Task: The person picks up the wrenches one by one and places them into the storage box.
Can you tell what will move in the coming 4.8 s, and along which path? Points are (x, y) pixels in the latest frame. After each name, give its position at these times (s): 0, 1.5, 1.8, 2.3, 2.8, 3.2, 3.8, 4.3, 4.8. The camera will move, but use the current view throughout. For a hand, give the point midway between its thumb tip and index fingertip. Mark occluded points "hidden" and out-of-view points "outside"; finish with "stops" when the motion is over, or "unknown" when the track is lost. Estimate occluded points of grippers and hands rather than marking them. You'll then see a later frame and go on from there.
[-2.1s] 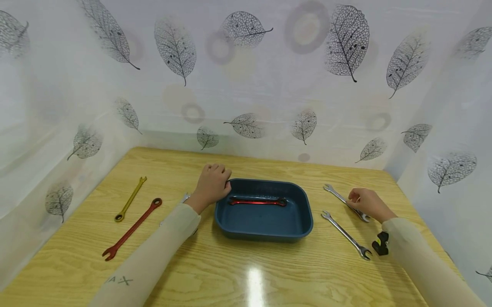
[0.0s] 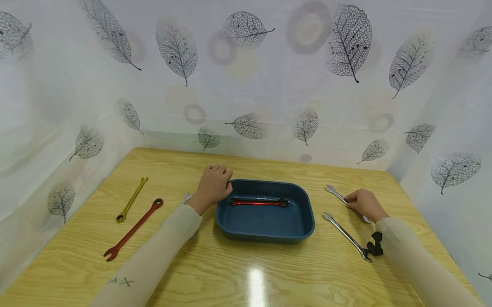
right hand: (346, 204) (349, 208) (349, 209) (349, 208) (350, 210) (351, 209) (352, 208) (354, 205) (355, 199)

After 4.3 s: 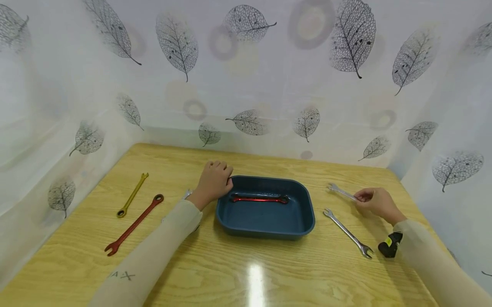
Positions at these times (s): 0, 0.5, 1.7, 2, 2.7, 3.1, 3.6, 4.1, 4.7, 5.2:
shorter silver open-end wrench: (351, 197) (352, 192) (351, 178) (346, 174) (327, 170) (310, 169) (296, 169) (279, 174) (264, 182) (261, 185)
right hand: (355, 202) (356, 196) (356, 184) (353, 180) (333, 176) (319, 174) (305, 173) (289, 178) (274, 186) (270, 188)

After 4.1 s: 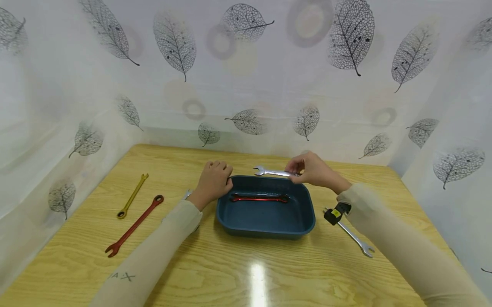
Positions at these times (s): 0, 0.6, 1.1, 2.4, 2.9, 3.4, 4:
shorter silver open-end wrench: (278, 173) (264, 182) (260, 185) (257, 190) (256, 193) (256, 195) (255, 197)
right hand: (288, 177) (274, 185) (270, 188) (263, 192) (261, 194) (259, 196) (257, 199)

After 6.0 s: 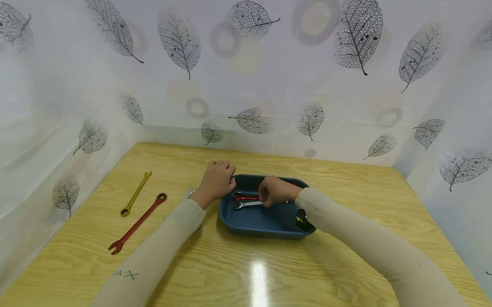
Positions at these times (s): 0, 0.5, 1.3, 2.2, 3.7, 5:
right hand: (262, 204) (262, 206) (263, 207) (263, 207) (261, 196) (300, 182)

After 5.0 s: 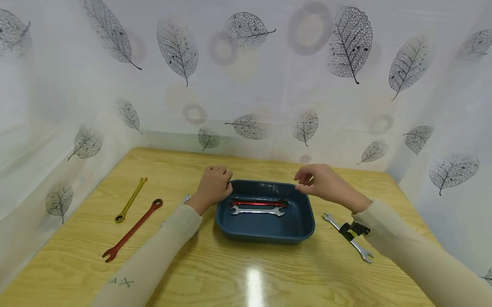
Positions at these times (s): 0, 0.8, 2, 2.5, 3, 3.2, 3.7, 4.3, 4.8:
right hand: (296, 187) (324, 191) (345, 213) (348, 222) (346, 230) (345, 232) (343, 235) stops

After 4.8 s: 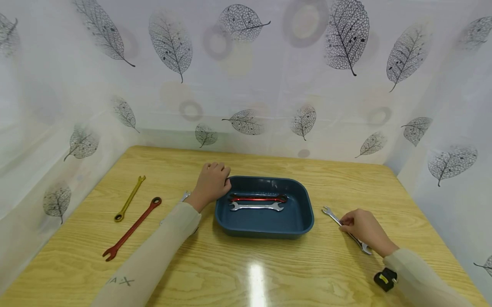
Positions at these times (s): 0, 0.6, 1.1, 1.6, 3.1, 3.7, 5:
longer silver open-end wrench: (346, 229) (346, 228) (346, 229) (346, 228) (347, 228) (348, 227) (351, 203)
right hand: (340, 228) (341, 227) (341, 228) (344, 230) (344, 230) (345, 229) (349, 204)

